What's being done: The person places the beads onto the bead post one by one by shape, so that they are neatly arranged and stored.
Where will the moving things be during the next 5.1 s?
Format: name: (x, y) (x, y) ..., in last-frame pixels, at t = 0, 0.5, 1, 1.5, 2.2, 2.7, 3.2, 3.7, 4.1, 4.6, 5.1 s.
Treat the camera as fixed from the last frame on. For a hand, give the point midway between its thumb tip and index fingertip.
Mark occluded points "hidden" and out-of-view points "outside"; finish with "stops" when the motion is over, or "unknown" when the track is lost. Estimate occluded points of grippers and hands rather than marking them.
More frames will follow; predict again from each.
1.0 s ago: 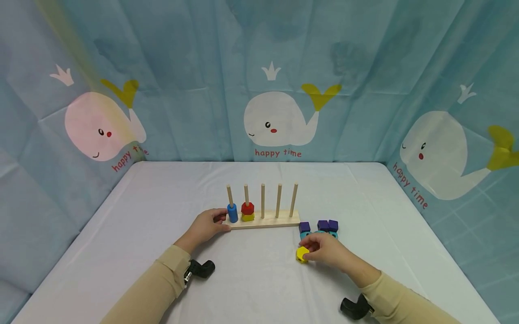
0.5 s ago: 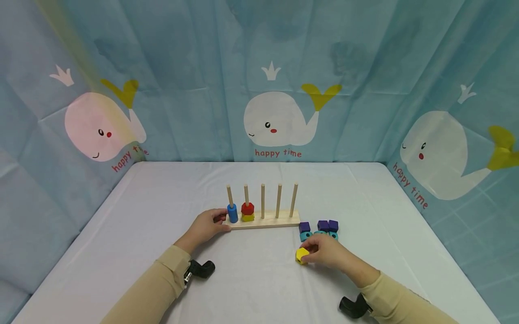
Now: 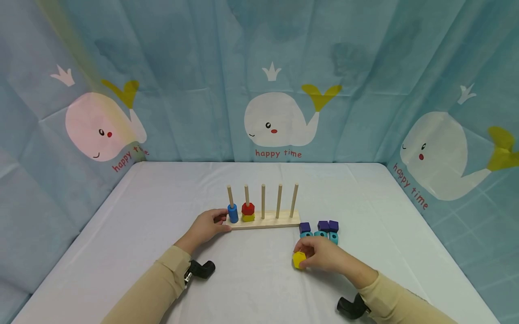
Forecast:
yellow hexagonal bead: (299, 260) (296, 236) (282, 207) (261, 185) (247, 181) (247, 190) (247, 200) stops
right hand: (292, 262) (288, 239) (275, 209) (255, 186) (241, 182) (245, 183) (244, 199) (245, 202) (245, 197) (247, 184) (265, 182)

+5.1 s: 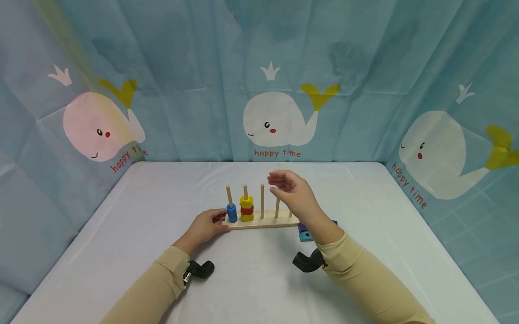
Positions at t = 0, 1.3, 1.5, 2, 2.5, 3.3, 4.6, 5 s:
teal bead: hidden (333, 238) (333, 242) (327, 249) (323, 231) (302, 179) (263, 183) (262, 184)
right hand: (264, 182) (329, 234) (329, 239) (328, 251) (325, 235) (302, 184) (261, 184) (260, 186)

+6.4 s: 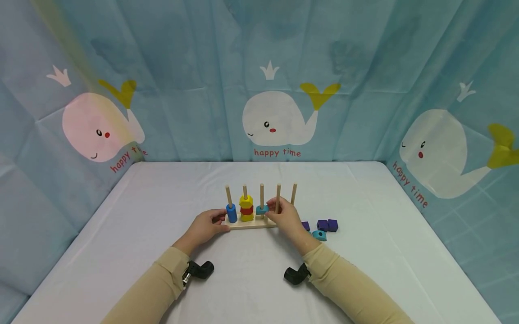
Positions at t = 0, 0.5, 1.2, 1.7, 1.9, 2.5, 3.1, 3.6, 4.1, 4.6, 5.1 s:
teal bead: (319, 236) (319, 236) (319, 236) (319, 236) (319, 236) (319, 236) (319, 236) (318, 241) (318, 241) (313, 218) (304, 192)
right hand: (261, 210) (262, 209) (262, 210) (268, 205) (273, 204) (302, 217) (316, 232) (316, 241) (318, 244) (312, 221) (302, 196)

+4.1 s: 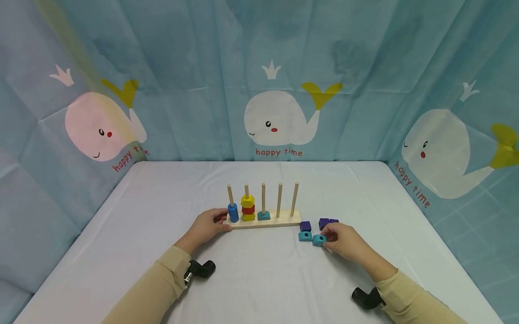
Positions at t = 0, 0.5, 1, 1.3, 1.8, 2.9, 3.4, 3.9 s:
teal bead: (319, 240) (315, 218) (305, 192) (290, 185) (273, 177) (263, 185) (263, 192) (263, 204)
right hand: (319, 244) (314, 221) (304, 195) (289, 187) (270, 178) (261, 185) (263, 189) (261, 204)

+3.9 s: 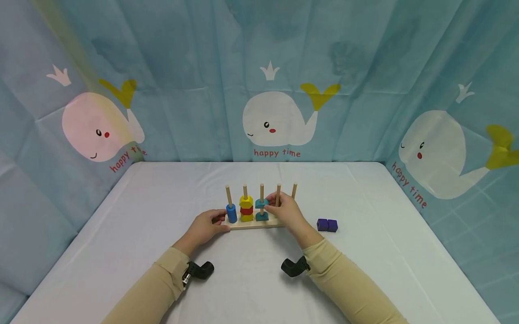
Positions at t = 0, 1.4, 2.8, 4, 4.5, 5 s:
teal bead: (303, 237) (303, 237) (303, 237) (300, 244) (299, 238) (292, 207)
right hand: (260, 204) (260, 213) (300, 229) (298, 248) (298, 241) (290, 211)

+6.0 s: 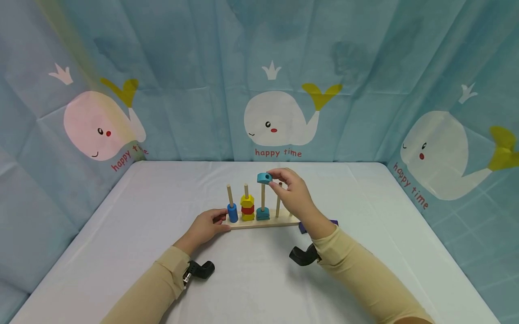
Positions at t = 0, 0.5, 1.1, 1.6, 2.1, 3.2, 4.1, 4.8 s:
teal bead: (264, 178) (262, 183) (263, 191) (263, 202) (262, 208) stops
right hand: (263, 179) (260, 183) (262, 188) (261, 201) (261, 209) (272, 202) (301, 222) (302, 229)

